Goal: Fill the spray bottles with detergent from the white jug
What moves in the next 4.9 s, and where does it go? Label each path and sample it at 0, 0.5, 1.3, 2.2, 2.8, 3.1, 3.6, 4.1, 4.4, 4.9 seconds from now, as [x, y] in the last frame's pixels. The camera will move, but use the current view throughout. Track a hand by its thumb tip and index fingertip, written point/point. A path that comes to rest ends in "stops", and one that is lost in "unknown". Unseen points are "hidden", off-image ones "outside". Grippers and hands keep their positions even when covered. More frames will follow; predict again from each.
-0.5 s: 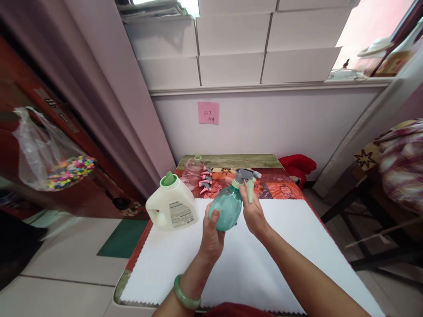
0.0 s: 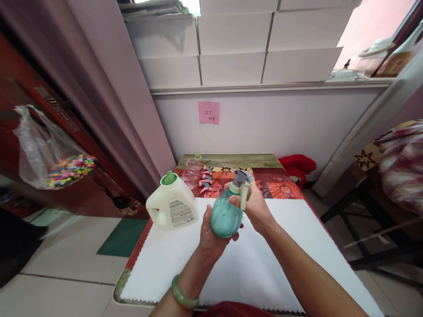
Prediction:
teal spray bottle: [227, 213] [233, 221] [231, 220] [283, 181] [286, 181] stops
translucent pink bottle: [190, 185] [190, 185] [190, 185] [190, 185] [190, 185] [190, 185] [190, 185] [211, 189] [257, 220] [246, 214]
pink and grey spray head with tube: [206, 186] [206, 186] [206, 186] [206, 186] [206, 186] [206, 186] [207, 183] [224, 183] [259, 195] [273, 191]
left hand: [210, 204]/[232, 205] [216, 206]/[251, 223] unknown
right hand: [229, 193]/[233, 181] [243, 196]/[230, 195] [226, 199]/[223, 201] [277, 184]/[287, 175] [283, 186]/[290, 176] unknown

